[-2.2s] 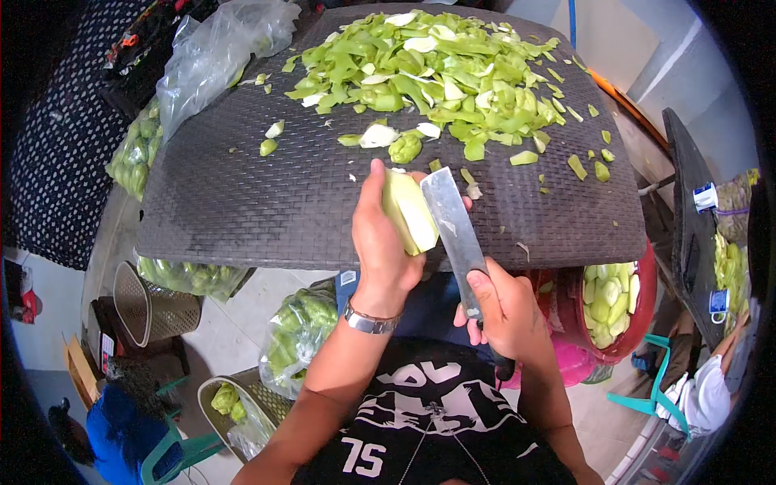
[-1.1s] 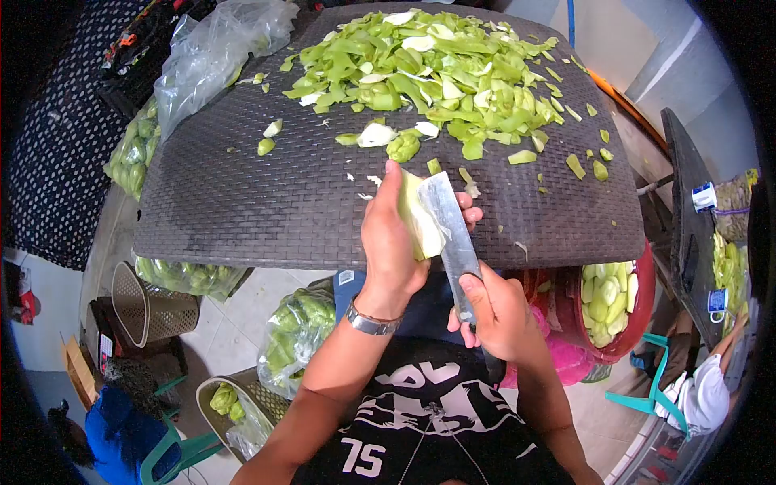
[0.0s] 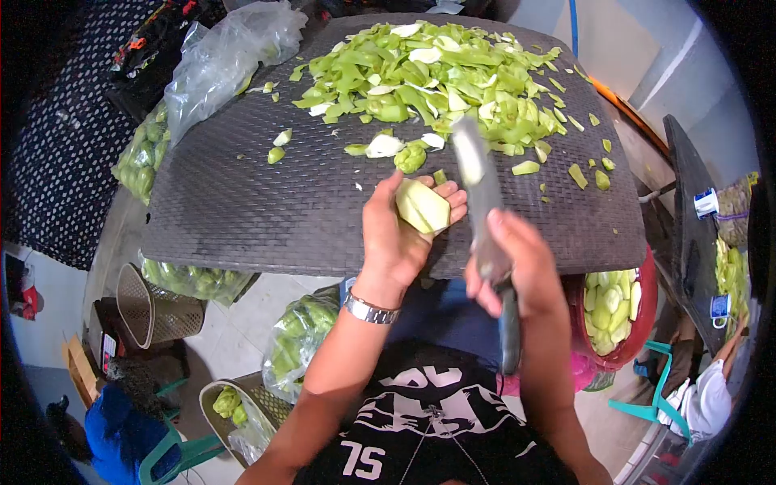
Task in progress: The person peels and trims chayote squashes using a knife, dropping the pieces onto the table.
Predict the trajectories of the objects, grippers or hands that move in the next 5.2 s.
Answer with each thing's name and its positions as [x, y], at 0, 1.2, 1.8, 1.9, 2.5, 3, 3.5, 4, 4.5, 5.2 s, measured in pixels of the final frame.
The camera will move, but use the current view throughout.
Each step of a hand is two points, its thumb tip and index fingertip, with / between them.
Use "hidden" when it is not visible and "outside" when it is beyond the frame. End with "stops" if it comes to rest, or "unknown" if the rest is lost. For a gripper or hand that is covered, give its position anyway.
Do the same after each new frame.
large kitchen knife with black handle: [489, 230] [556, 220] [539, 208] [540, 207] stops
left hand: [394, 172]/[434, 176] [428, 338]/[420, 348] [332, 379]/[329, 380] [337, 378]/[334, 378] [330, 366]/[331, 366] [318, 365]/[314, 362] [325, 381]/[332, 364] [332, 389]/[326, 368] [339, 369]/[330, 365] [333, 353]/[327, 356]
right hand: [497, 212]/[475, 236] [552, 214]/[542, 222] [529, 203]/[527, 206] [529, 204]/[527, 207] [530, 205]/[529, 208] [531, 207]/[530, 211] stops

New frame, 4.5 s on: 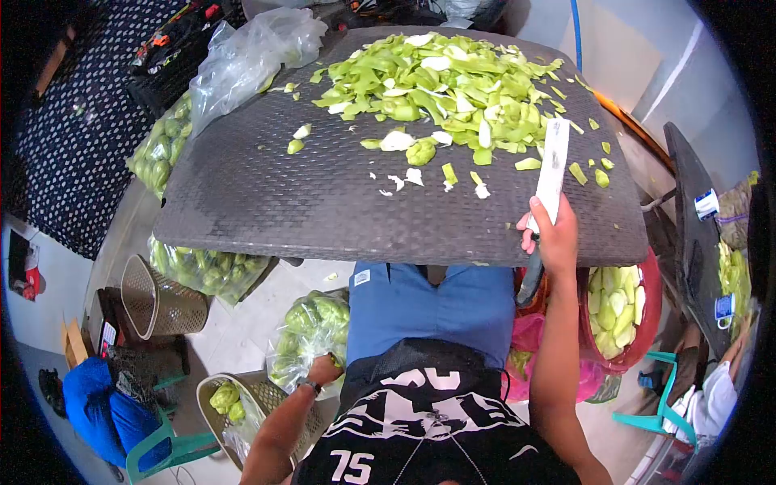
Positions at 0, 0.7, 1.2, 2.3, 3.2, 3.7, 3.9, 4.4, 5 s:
large kitchen knife with black handle: [547, 198] [546, 196] [547, 195] [572, 119] [437, 111] [435, 96] [468, 84] [452, 91] [436, 120]
whole green chayote: hidden hidden hidden [371, 230] [436, 110] [443, 130] [441, 114] [427, 113] [434, 109]
left hand: [342, 367]/[333, 363] [337, 354]/[330, 357] [342, 371]/[338, 372] [364, 253]/[397, 200] [450, 141]/[445, 118] [452, 142]/[442, 107] [463, 131]/[442, 102] [396, 83]/[417, 91] [451, 142]/[423, 106]
right hand: [534, 198]/[533, 201] [532, 199]/[531, 201] [532, 197]/[531, 201] [526, 148]/[527, 168] [447, 135]/[458, 82] [454, 115]/[463, 98] [483, 95]/[483, 110] [444, 131]/[451, 123] [439, 145]/[470, 84]

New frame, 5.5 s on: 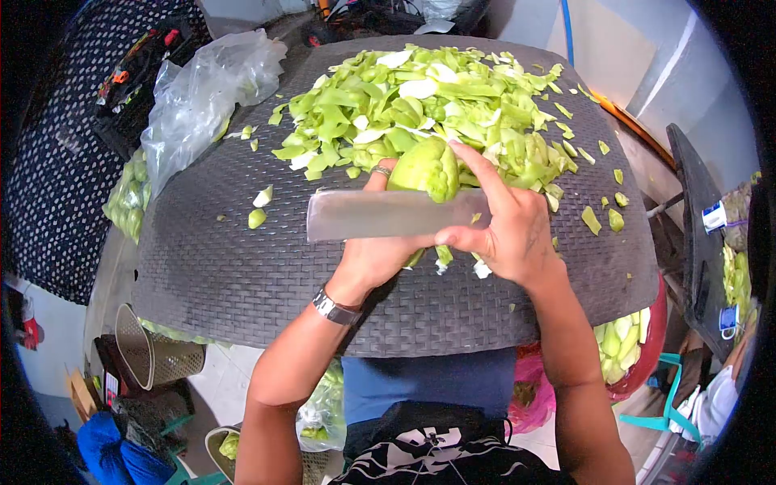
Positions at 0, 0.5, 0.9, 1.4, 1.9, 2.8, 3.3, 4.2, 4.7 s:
large kitchen knife with black handle: [418, 215] [491, 147] [462, 152] [458, 190] [471, 157] [460, 180] [450, 189] [430, 205] [405, 235]
whole green chayote: [424, 177] [422, 193] [406, 192] [420, 205] [399, 189] [411, 205] [398, 182] [401, 188] [410, 193]
left hand: [442, 224]/[409, 167] [447, 238]/[424, 170] [420, 196]/[426, 169] [438, 249]/[433, 192] [406, 196]/[407, 152] [372, 152]/[437, 181] [361, 143]/[409, 150] [369, 158]/[408, 158] [376, 164]/[422, 166]
right hand: [431, 243]/[463, 137] [508, 163]/[521, 160] [480, 182]/[502, 177] [468, 216]/[495, 192] [482, 172]/[513, 193] [472, 199]/[502, 185] [482, 182]/[507, 193] [437, 241]/[479, 200] [414, 265]/[459, 214]

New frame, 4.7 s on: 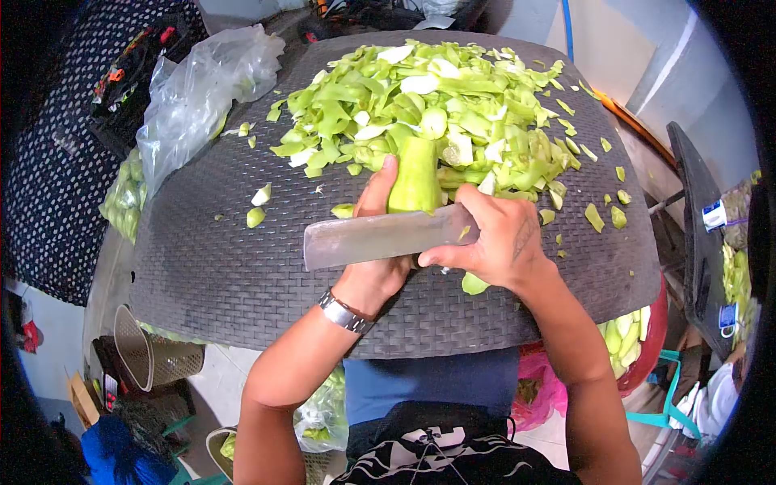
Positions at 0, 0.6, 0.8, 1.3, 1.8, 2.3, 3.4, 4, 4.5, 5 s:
large kitchen knife with black handle: [410, 234] [471, 168] [510, 128] [401, 251] [398, 252] [402, 248] [431, 189] [433, 197] [510, 122] [399, 246]
whole green chayote: [415, 190] [410, 200] [409, 193] [403, 188] [402, 191] [403, 190] [399, 192] [411, 202] [411, 203] [401, 191]
left hand: [380, 161]/[427, 162] [386, 162]/[425, 171] [385, 157]/[425, 167] [368, 151]/[417, 159] [369, 155]/[415, 165] [374, 157]/[418, 163] [370, 153]/[409, 158] [372, 166]/[412, 167] [382, 161]/[429, 173] [369, 154]/[415, 159]
right hand: [419, 265]/[465, 212] [483, 183]/[525, 176] [521, 149]/[550, 186] [411, 279]/[446, 212] [410, 280]/[445, 211] [411, 277]/[454, 219] [442, 215]/[486, 207] [438, 225]/[483, 196] [507, 150]/[539, 169] [409, 274]/[443, 210]

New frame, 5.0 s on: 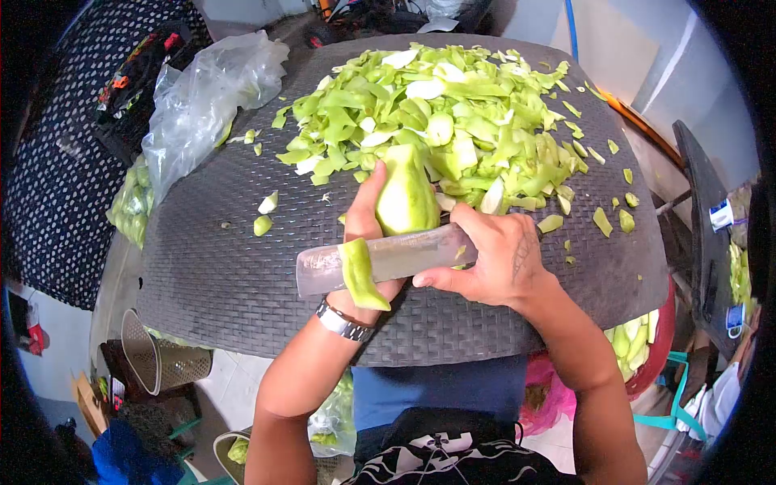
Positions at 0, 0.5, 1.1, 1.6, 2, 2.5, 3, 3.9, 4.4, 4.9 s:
large kitchen knife with black handle: [406, 256] [442, 197] [424, 224] [453, 192] [447, 202] [507, 128] [483, 143] [406, 248] [401, 255] [411, 241]
whole green chayote: [407, 200] [404, 209] [416, 202] [411, 214] [419, 213] [409, 207] [417, 205] [406, 196] stops
left hand: [375, 163]/[422, 167] [367, 169]/[405, 169] [384, 171]/[423, 168] [365, 174]/[417, 172] [364, 185]/[416, 178] [394, 168]/[418, 168] [391, 165]/[431, 173] [371, 168]/[419, 171] [377, 175]/[423, 174] [370, 168]/[418, 162]
right hand: [417, 284]/[451, 218] [448, 223]/[492, 211] [435, 248]/[476, 215] [462, 220]/[501, 208] [455, 227]/[500, 207] [520, 156]/[545, 192] [480, 182]/[514, 187] [419, 278]/[455, 214] [409, 279]/[450, 212] [419, 267]/[461, 218]

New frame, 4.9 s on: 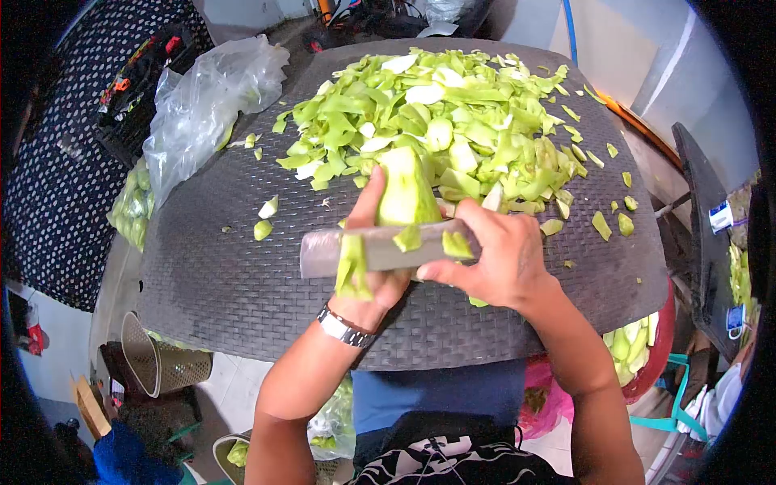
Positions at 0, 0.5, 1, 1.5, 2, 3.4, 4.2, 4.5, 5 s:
large kitchen knife with black handle: [410, 246] [426, 218] [408, 248] [435, 211] [440, 194] [463, 180] [407, 260] [413, 260] [503, 141]
whole green chayote: [406, 200] [408, 205] [402, 198] [397, 193] [411, 212] [422, 222] [406, 203] [411, 201] [410, 209]
left hand: [369, 174]/[417, 168] [365, 175]/[409, 168] [366, 173]/[411, 164] [356, 174]/[390, 163] [376, 174]/[414, 174] [396, 184]/[425, 191] [371, 173]/[420, 175] stops
right hand: [418, 273]/[460, 223] [434, 247]/[481, 215] [415, 271]/[462, 232] [443, 239]/[490, 210] [446, 226]/[491, 213] [468, 203]/[516, 195] [415, 285]/[458, 235] [422, 281]/[467, 232] [515, 163]/[543, 184]

